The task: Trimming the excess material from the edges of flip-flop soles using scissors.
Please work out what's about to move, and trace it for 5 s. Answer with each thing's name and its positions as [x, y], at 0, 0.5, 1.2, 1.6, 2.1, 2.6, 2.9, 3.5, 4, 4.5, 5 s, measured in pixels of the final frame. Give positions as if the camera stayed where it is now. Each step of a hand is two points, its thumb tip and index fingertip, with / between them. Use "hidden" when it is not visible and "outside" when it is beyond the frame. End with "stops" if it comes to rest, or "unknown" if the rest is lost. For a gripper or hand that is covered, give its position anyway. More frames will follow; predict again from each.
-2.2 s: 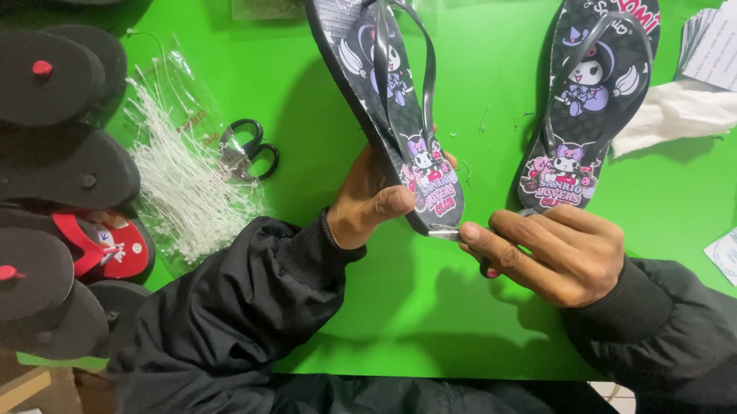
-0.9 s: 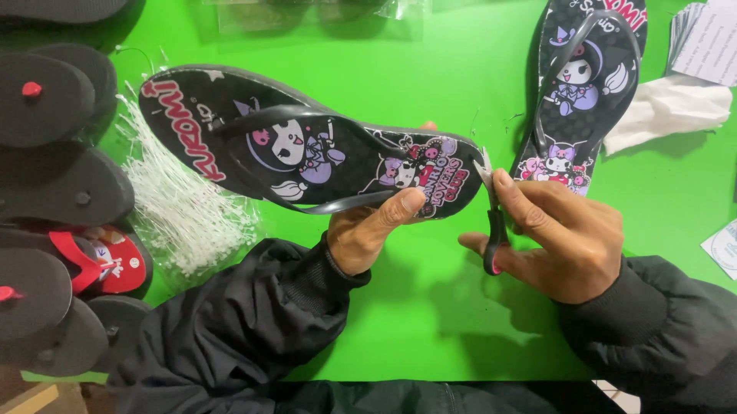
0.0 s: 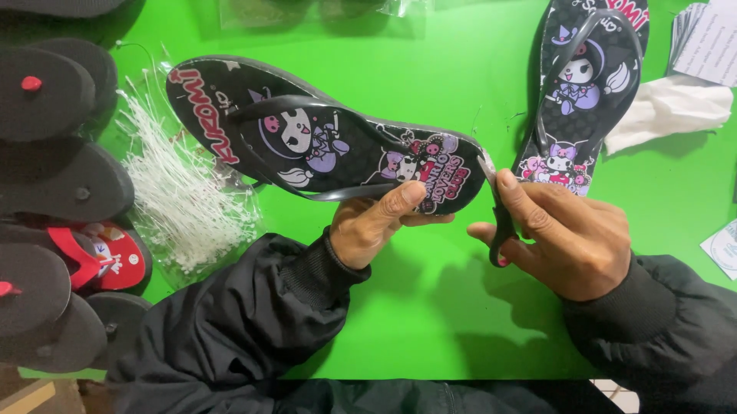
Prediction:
black Kuromi print flip-flop: [327, 143] [332, 142] [332, 134] [332, 124] [333, 116] [325, 144] [332, 161] [336, 161] [334, 158] [330, 130] [373, 112]
small scissors with black and red handles: [501, 209] [507, 215] [510, 222] [506, 218] [504, 215] [499, 208] [502, 209] [498, 213] [498, 209] [508, 199] [505, 202]
left hand: [420, 188]/[431, 156] [425, 195]/[440, 165] [423, 196]/[435, 173] [420, 191]/[430, 166] [418, 186]/[422, 168] [418, 180]/[441, 176] [431, 193]/[458, 175] [428, 191]/[446, 159] [430, 188]/[459, 171] [430, 195]/[431, 164] [427, 215]/[449, 167]
right hand: [473, 226]/[503, 179] [478, 241]/[505, 185] [486, 251]/[504, 189] [479, 247]/[499, 188] [481, 240]/[497, 184] [470, 239]/[498, 173] [470, 232]/[504, 175] [466, 225]/[502, 180] [467, 228]/[499, 178] [480, 220]/[512, 167] [476, 226]/[509, 171]

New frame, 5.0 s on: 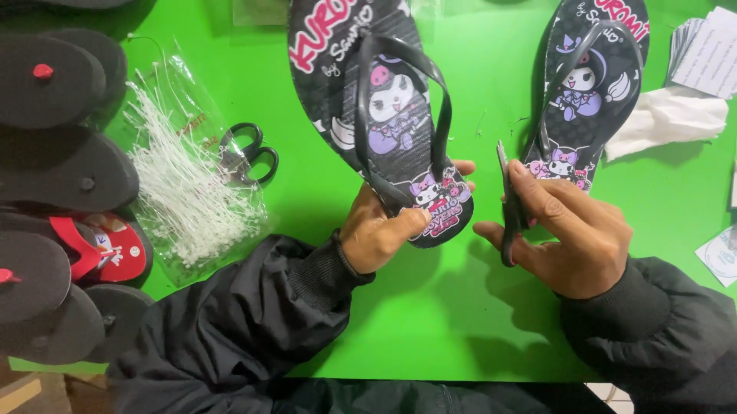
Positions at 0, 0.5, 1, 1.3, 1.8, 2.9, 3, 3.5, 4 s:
black Kuromi print flip-flop: [385, 109] [426, 118] [403, 123] [372, 120] [372, 94] [383, 86] [396, 100] [416, 95] [421, 103]
small scissors with black and red handles: [509, 202] [502, 206] [498, 214] [485, 232] [493, 209] [496, 213] [492, 216] stops
left hand: [434, 212]/[456, 166] [415, 187]/[448, 180] [431, 203]/[403, 127] [433, 198]/[387, 139] [391, 146]/[363, 122] [376, 144]/[365, 129] [381, 152]/[366, 130] [357, 138]/[373, 86] [370, 148]/[417, 98]
right hand: [480, 226]/[514, 172] [474, 234]/[505, 177] [471, 244]/[498, 182] [462, 256]/[480, 204] [478, 227]/[489, 179] [479, 242]/[491, 185] [477, 243]/[488, 188] [474, 246]/[478, 192] [478, 239]/[484, 189]

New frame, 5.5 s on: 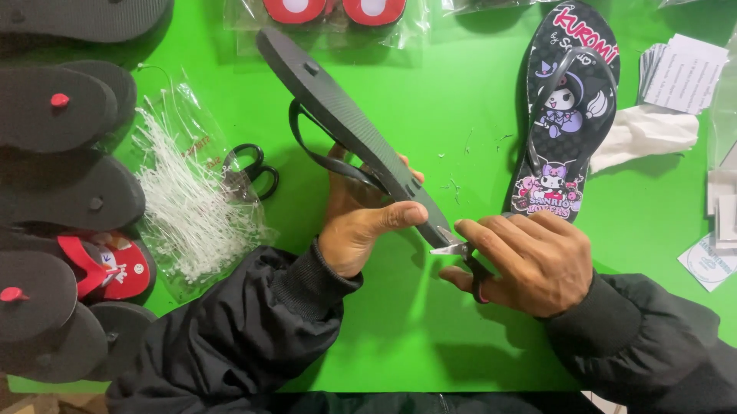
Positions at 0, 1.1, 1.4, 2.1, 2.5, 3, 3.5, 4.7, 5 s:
black Kuromi print flip-flop: [357, 138] [344, 138] [345, 141] [356, 130] [346, 145] [350, 153] [364, 165] [381, 169] [389, 161]
small scissors with black and red handles: [470, 258] [472, 257] [474, 257] [494, 234] [474, 249] [472, 250] [480, 243] [468, 248] [469, 248]
left hand: [423, 212]/[374, 144] [425, 216]/[390, 148] [428, 218]/[386, 145] [405, 195]/[389, 129] [411, 203]/[390, 136] [417, 209]/[392, 146] [435, 223]/[403, 156] [331, 137]/[361, 108] [388, 88]/[375, 96]
right hand: [437, 269]/[464, 231] [444, 277]/[460, 230] [449, 268]/[458, 224] [480, 230]/[481, 196] [452, 264]/[458, 210] [450, 265]/[460, 213] [449, 258]/[466, 205] [452, 239]/[454, 216] [456, 238]/[456, 216]

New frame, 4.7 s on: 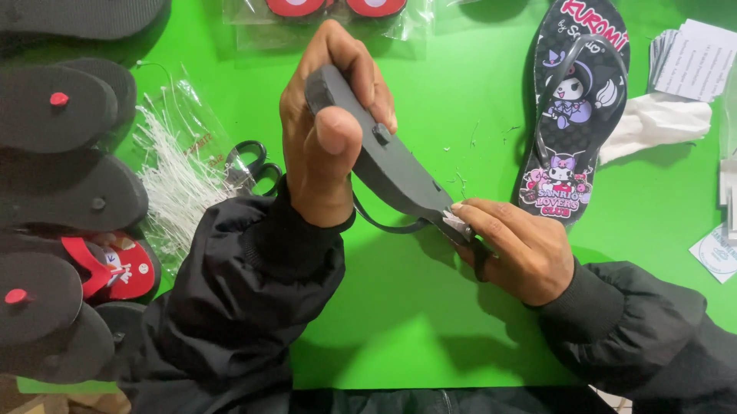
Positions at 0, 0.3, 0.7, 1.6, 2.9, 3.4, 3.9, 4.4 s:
black Kuromi print flip-flop: [389, 161] [396, 154] [399, 147] [438, 115] [421, 160] [407, 153] [410, 151] [380, 152]
small scissors with black and red handles: [474, 241] [476, 241] [480, 240] [536, 201] [489, 236] [497, 243] [512, 226] [478, 257]
left hand: [340, 127]/[367, 100] [396, 76]/[380, 87] [365, 35]/[369, 48] [429, 112]/outside [410, 153]/[335, 124] [402, 152]/[326, 78] [387, 120]/[358, 94] [381, 110]/[415, 119]
right hand: [458, 232]/[460, 210] [462, 232]/[462, 209] [451, 253]/[465, 216] [488, 222]/[509, 196] [458, 248]/[477, 222] [466, 246]/[480, 218] [466, 252]/[478, 210] [444, 281]/[451, 228]

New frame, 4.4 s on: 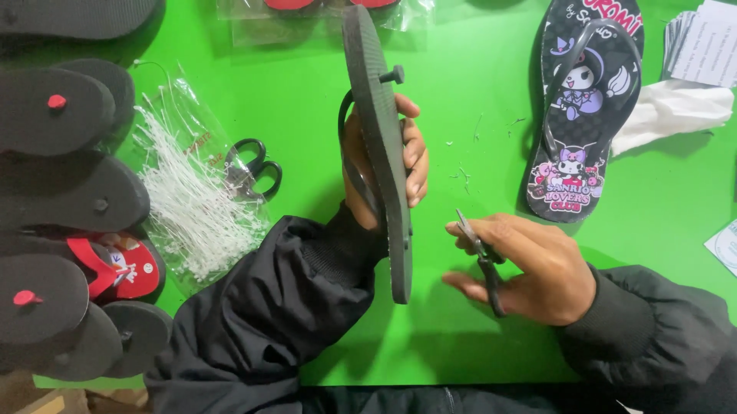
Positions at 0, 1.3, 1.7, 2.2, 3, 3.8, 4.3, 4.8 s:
black Kuromi print flip-flop: [380, 149] [425, 107] [434, 105] [439, 104] [443, 112] [477, 125] [500, 132] [503, 131]
small scissors with black and red handles: [483, 258] [491, 234] [490, 229] [491, 226] [494, 224] [504, 229] [517, 235] [522, 234]
left hand: [381, 106]/[415, 115] [396, 56]/[400, 46] [401, 70]/[411, 54] [404, 74]/[417, 59] [411, 72]/[428, 68] [453, 103]/[472, 86] [469, 112]/[483, 90] [472, 112]/[481, 96]
right hand: [447, 282]/[453, 228] [459, 238]/[480, 198] [453, 241]/[478, 189] [451, 238]/[476, 188] [456, 234]/[483, 182] [484, 237]/[504, 178] [457, 260]/[515, 177] [458, 258]/[520, 172]

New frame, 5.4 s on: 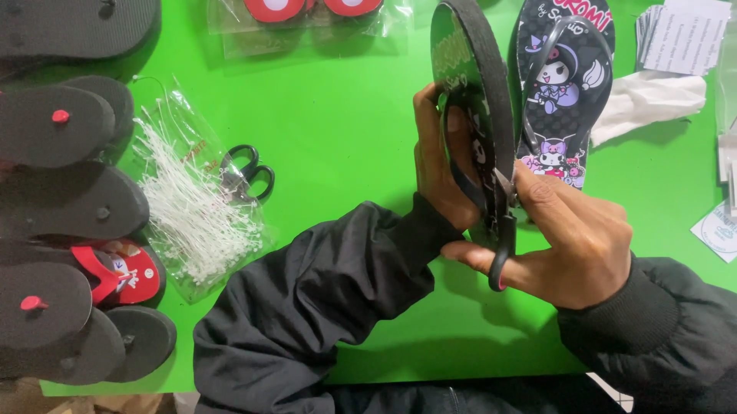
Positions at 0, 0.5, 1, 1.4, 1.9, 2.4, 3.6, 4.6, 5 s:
black Kuromi print flip-flop: [486, 127] [490, 126] [491, 126] [492, 126] [497, 126] [504, 128] [510, 137] [525, 141] [521, 138]
small scissors with black and red handles: [507, 223] [512, 219] [513, 217] [515, 216] [521, 215] [527, 212] [535, 207] [554, 209] [558, 200]
left hand: [451, 110]/[460, 96] [455, 109]/[461, 98] [457, 111]/[462, 99] [459, 111]/[464, 99] [463, 114]/[468, 102] [468, 115]/[471, 103] [476, 118]/[480, 104] [490, 123]/[491, 104] [489, 117]/[491, 96]
right hand: [444, 247]/[501, 163] [447, 245]/[505, 160] [447, 243]/[508, 159] [450, 244]/[511, 159] [453, 242]/[510, 162] [455, 245]/[513, 159] [467, 239]/[526, 197] [475, 243]/[534, 160] [486, 237]/[537, 161]

